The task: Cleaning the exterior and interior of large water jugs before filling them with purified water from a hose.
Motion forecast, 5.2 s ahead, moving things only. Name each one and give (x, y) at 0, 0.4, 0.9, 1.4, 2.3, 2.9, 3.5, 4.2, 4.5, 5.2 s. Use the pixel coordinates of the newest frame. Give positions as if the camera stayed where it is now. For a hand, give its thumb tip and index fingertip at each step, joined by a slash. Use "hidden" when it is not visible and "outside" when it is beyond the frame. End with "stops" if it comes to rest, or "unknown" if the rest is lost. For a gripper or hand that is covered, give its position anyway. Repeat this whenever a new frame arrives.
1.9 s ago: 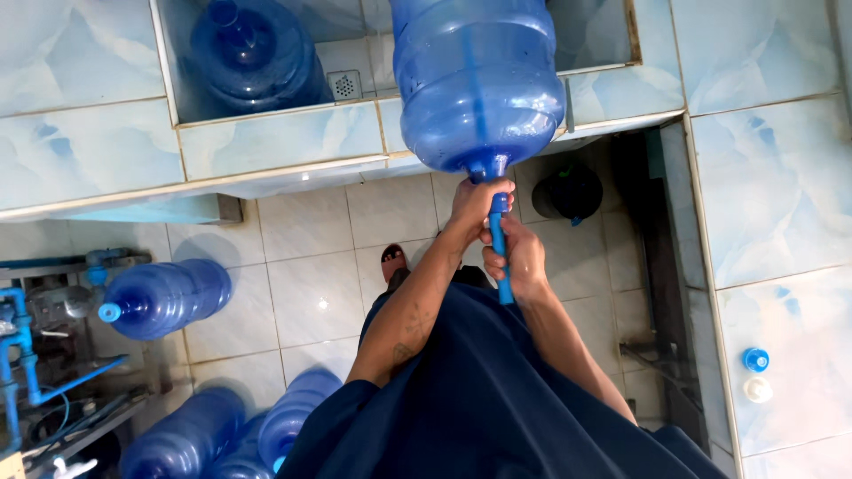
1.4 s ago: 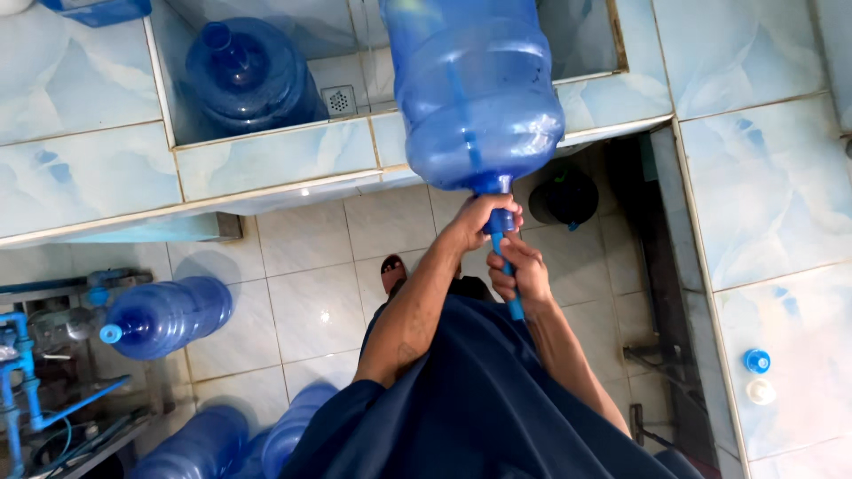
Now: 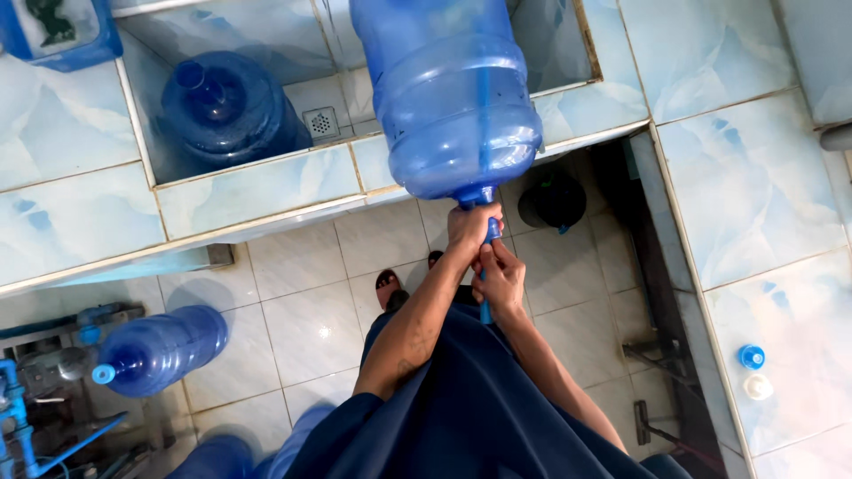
large blue water jug: (450, 90) (460, 81) (454, 74) (448, 79) (447, 81) (438, 78) (452, 75) (431, 70) (443, 70) (439, 67)
blue scrubbing pipe with bent tip: (485, 162) (459, 158) (459, 161) (464, 170) (470, 162) (472, 159) (467, 160) (462, 180) (465, 185) (485, 202)
yellow and green sponge: (459, 13) (403, 8) outside outside (439, 16) (410, 46) (395, 18) outside outside outside
left hand: (509, 218)/(499, 217) (492, 213)/(489, 211) (491, 207)/(485, 211) (494, 204)/(486, 209) (503, 209)/(491, 212) (509, 199)/(502, 203) (511, 201)/(493, 203) (493, 192)/(481, 198) (489, 193)/(487, 197) (510, 186)/(501, 188)
right hand: (485, 248)/(476, 247) (475, 246)/(467, 242) (473, 245)/(462, 251) (478, 255)/(466, 254) (482, 258)/(482, 236) (493, 258)/(489, 237) (496, 256)/(499, 228) (475, 263)/(472, 243) (486, 263)/(474, 272) (502, 287)/(498, 261)

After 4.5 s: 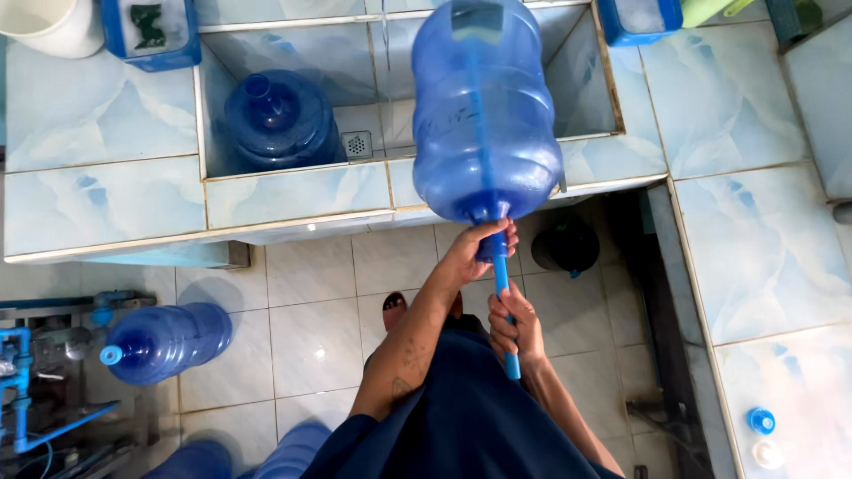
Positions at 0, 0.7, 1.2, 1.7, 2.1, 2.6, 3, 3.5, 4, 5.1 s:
large blue water jug: (485, 109) (480, 107) (482, 107) (481, 112) (473, 111) (471, 109) (467, 108) (477, 110) (490, 110) (504, 101)
blue scrubbing pipe with bent tip: (493, 213) (510, 231) (510, 233) (503, 231) (504, 233) (504, 237) (510, 247) (503, 239) (515, 253) (520, 260)
yellow and green sponge: (477, 23) (451, 43) (472, 37) (472, 35) (442, 43) (459, 42) (456, 51) (478, 42) (485, 57) (505, 67)
left hand: (514, 222)/(512, 226) (534, 219)/(525, 220) (524, 219)/(520, 222) (513, 230)/(513, 228) (522, 225)/(517, 225) (518, 221)/(516, 220) (527, 220)/(520, 219) (516, 220)/(517, 219) (533, 220)/(526, 222) (527, 206)/(530, 207)
right hand: (505, 288)/(493, 296) (518, 312)/(517, 287) (521, 312)/(513, 293) (516, 310)/(506, 285) (518, 313)/(512, 283) (518, 322)/(511, 295) (528, 337)/(521, 305) (521, 322)/(512, 296) (535, 345)/(525, 315) (542, 366)/(527, 331)

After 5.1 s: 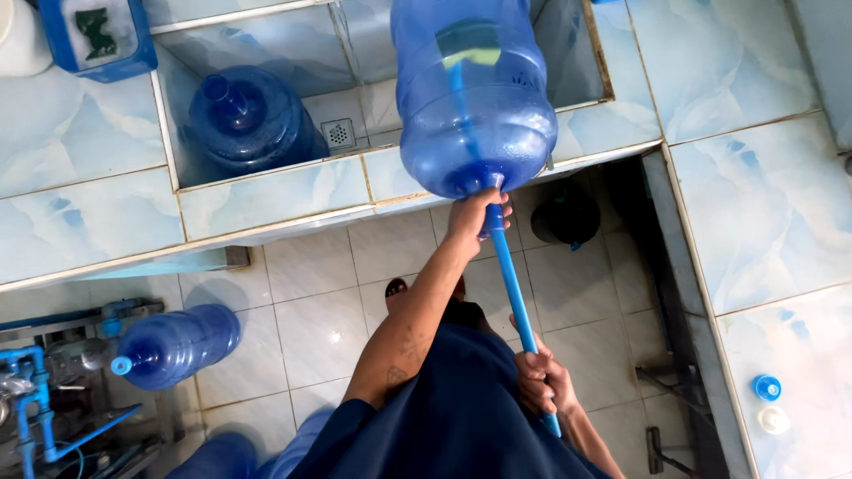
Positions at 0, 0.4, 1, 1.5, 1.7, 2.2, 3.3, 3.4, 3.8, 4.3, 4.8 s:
large blue water jug: (471, 82) (476, 84) (467, 83) (453, 84) (440, 86) (427, 96) (435, 97) (448, 102) stops
blue scrubbing pipe with bent tip: (502, 250) (506, 248) (512, 254) (511, 246) (500, 251) (499, 256) (494, 268) (496, 276) (506, 280) (517, 285) (528, 288)
yellow and green sponge: (469, 45) (477, 42) (450, 66) (450, 54) (429, 70) (424, 81) (454, 89) (444, 96) (472, 97) (469, 113) (432, 119)
left hand: (505, 194)/(509, 194) (510, 192)/(514, 195) (526, 205)/(513, 206) (519, 204)/(508, 205) (514, 207)/(506, 212) (508, 216)/(502, 216) (502, 226)/(496, 219) (499, 230)/(499, 221) (514, 235)/(507, 229) (519, 226)/(508, 233) (517, 226)/(512, 233)
right hand: (530, 358)/(513, 323) (532, 354)/(514, 317) (506, 301)/(503, 285) (514, 266)/(509, 288) (514, 272)/(506, 298) (511, 278)/(505, 303) (509, 295)/(498, 323) (510, 299)/(501, 325) (519, 310)/(509, 336) (532, 327)/(530, 355) (535, 317)/(542, 343)

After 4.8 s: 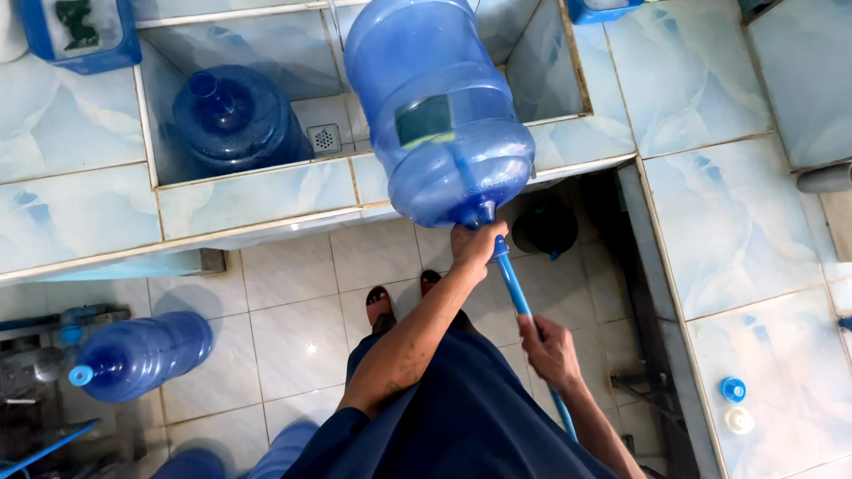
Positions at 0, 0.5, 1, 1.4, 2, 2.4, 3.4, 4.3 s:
large blue water jug: (438, 109) (456, 106) (464, 103) (452, 110) (439, 110) (434, 109) (452, 86) (446, 84)
blue scrubbing pipe with bent tip: (514, 290) (515, 292) (509, 289) (511, 296) (504, 292) (509, 292) (507, 284) (496, 285)
yellow and green sponge: (425, 122) (439, 120) (437, 117) (424, 122) (425, 114) (430, 117) (450, 104) (459, 100)
left hand: (506, 229)/(500, 236) (514, 238)/(504, 234) (524, 226)/(512, 231) (517, 237)/(509, 237) (515, 228)/(506, 227) (510, 209)/(499, 215) (503, 189)/(493, 194) (494, 179)/(487, 186)
right hand: (521, 318)/(527, 344) (521, 317)/(519, 342) (513, 317)/(517, 341) (511, 316)/(516, 337) (510, 315)/(510, 340) (510, 319)/(514, 343) (510, 320)/(508, 345) (503, 323)/(499, 347)

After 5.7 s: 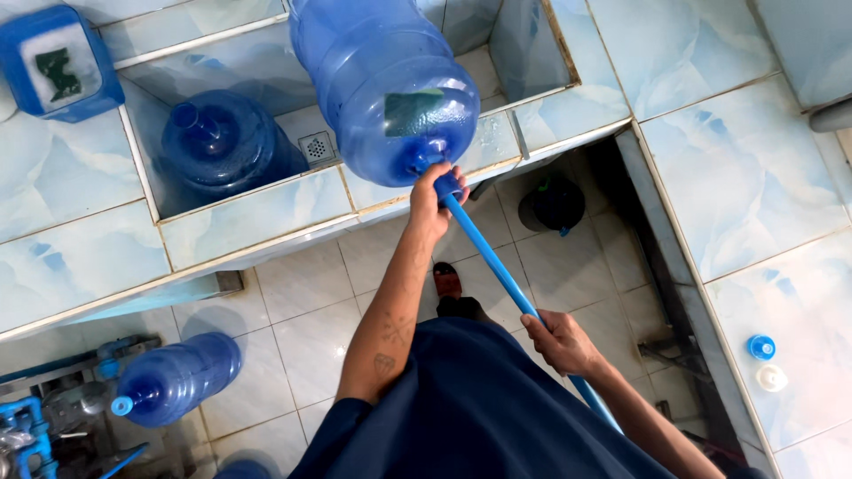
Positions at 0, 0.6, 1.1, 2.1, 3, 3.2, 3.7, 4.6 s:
large blue water jug: (385, 77) (364, 85) (366, 84) (436, 93) (434, 51) (428, 62) (407, 97) (394, 96)
blue scrubbing pipe with bent tip: (505, 277) (509, 285) (495, 261) (571, 266) (504, 160) (473, 138) (441, 128) (429, 77)
yellow and green sponge: (413, 113) (396, 126) (389, 139) (495, 128) (458, 38) (432, 32) (404, 45) (347, 54)
left hand: (453, 166)/(452, 163) (466, 164)/(456, 171) (469, 178)/(454, 182) (533, 181)/(532, 176) (448, 24)/(468, 41) (423, 29)/(446, 41) (398, 60)/(422, 80) (347, 44)/(330, 49)
right hand: (525, 316)/(533, 345) (521, 316)/(535, 338) (482, 261)/(486, 266) (563, 273)/(574, 287) (510, 194)/(510, 210) (487, 174)/(484, 190) (448, 157)/(446, 170) (456, 95)/(452, 108)

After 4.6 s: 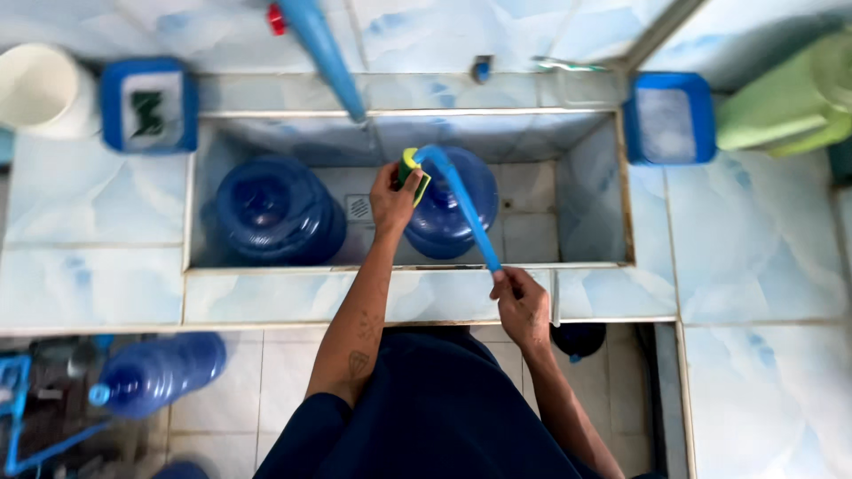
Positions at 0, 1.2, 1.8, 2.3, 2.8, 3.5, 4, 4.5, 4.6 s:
large blue water jug with white label: (277, 213) (277, 213) (277, 213) (277, 213) (277, 213) (277, 196) (281, 200) (297, 211) (298, 210)
blue scrubbing pipe with bent tip: (482, 242) (471, 246) (343, 265) (303, 273) (284, 251) (294, 271) (342, 329) (368, 370) (376, 372)
yellow and green sponge: (413, 174) (239, 175) (266, 184) (266, 181) (225, 184) (223, 193) (222, 201) (263, 211) (266, 219)
left hand: (416, 169)/(399, 163) (208, 158)/(251, 170) (262, 176)/(267, 174) (265, 195)/(265, 175) (250, 198)/(245, 180) (280, 176)/(310, 183) (348, 260)/(358, 262) (366, 312)/(373, 308) (370, 319)/(375, 311)
right hand: (502, 271)/(495, 277) (480, 272)/(474, 277) (347, 284)/(348, 286) (307, 298)/(313, 285) (303, 294)/(298, 271) (307, 305)/(305, 281) (329, 336)/(347, 307) (364, 396)/(380, 380) (377, 401)/(389, 392)

